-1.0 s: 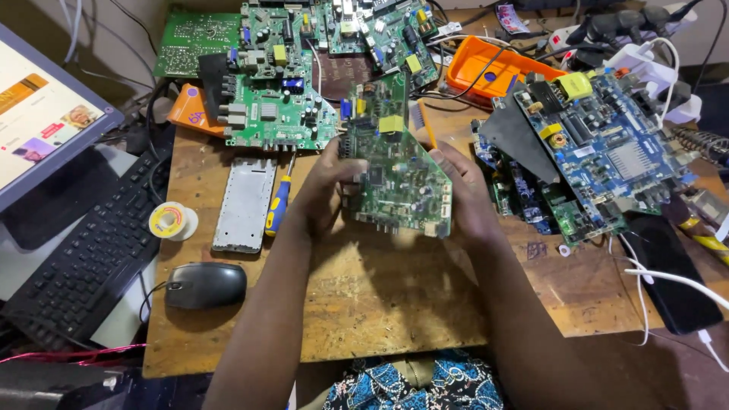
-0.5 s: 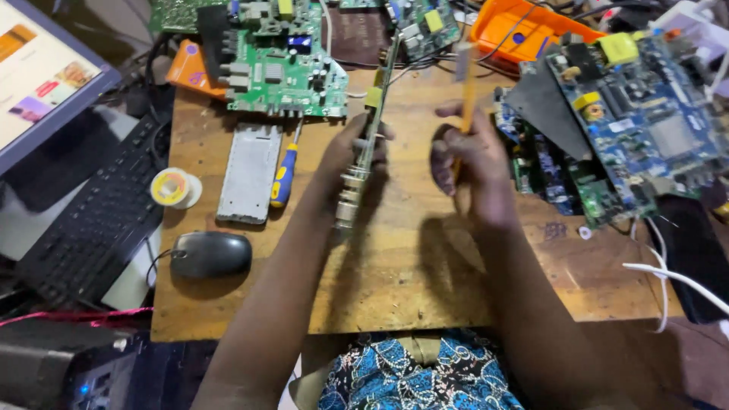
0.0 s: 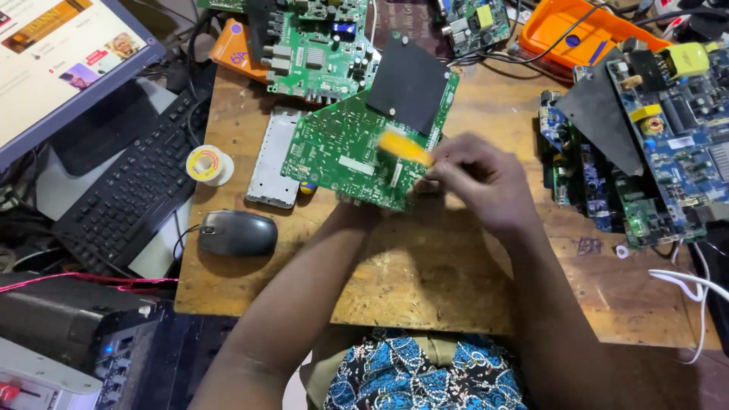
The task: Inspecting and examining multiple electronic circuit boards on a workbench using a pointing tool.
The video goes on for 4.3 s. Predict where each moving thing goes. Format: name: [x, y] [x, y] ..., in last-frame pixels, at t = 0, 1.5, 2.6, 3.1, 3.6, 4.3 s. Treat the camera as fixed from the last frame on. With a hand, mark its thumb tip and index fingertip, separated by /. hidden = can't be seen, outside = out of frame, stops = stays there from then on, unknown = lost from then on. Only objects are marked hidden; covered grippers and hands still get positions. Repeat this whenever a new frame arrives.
green circuit board with angled edge: [370, 131] [437, 95] [428, 59] [431, 59] [416, 59] [391, 45]
orange toothbrush: [415, 153] [533, 107] [526, 116] [524, 120] [537, 111] [483, 119]
left hand: [378, 144]/[436, 152] [361, 91]/[372, 95] [423, 152]/[420, 120] [435, 154]/[435, 122] [422, 155]/[417, 122] [423, 137]/[408, 117]
right hand: [437, 165]/[430, 153] [526, 122]/[510, 105] [514, 129]/[510, 120] [504, 130]/[506, 123] [526, 122]/[519, 108] [491, 142]/[491, 117]

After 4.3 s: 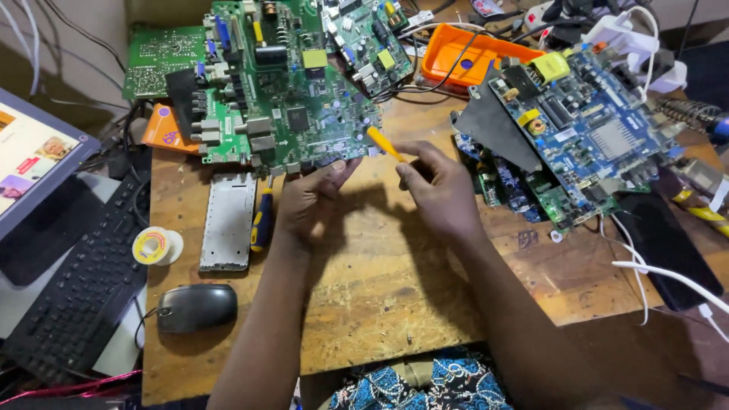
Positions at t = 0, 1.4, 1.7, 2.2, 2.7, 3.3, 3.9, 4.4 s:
green circuit board with angled edge: [301, 100] [300, 95] [296, 92] [298, 93] [296, 93] [313, 95] [407, 172] [375, 232]
orange toothbrush: [391, 149] [384, 148] [378, 154] [381, 151] [386, 147] [380, 162] [413, 134] [369, 186]
left hand: [350, 173]/[333, 157] [344, 166]/[329, 156] [337, 166]/[321, 157] [347, 172]/[332, 150] [348, 171]/[333, 148] [351, 164]/[345, 158] [426, 212]/[415, 201] [400, 288]/[410, 301]
right hand: [403, 167]/[397, 146] [400, 165]/[392, 144] [397, 170]/[389, 150] [398, 169]/[390, 148] [399, 167]/[393, 149] [396, 175]/[391, 155] [420, 153]/[414, 133] [376, 197]/[373, 184]

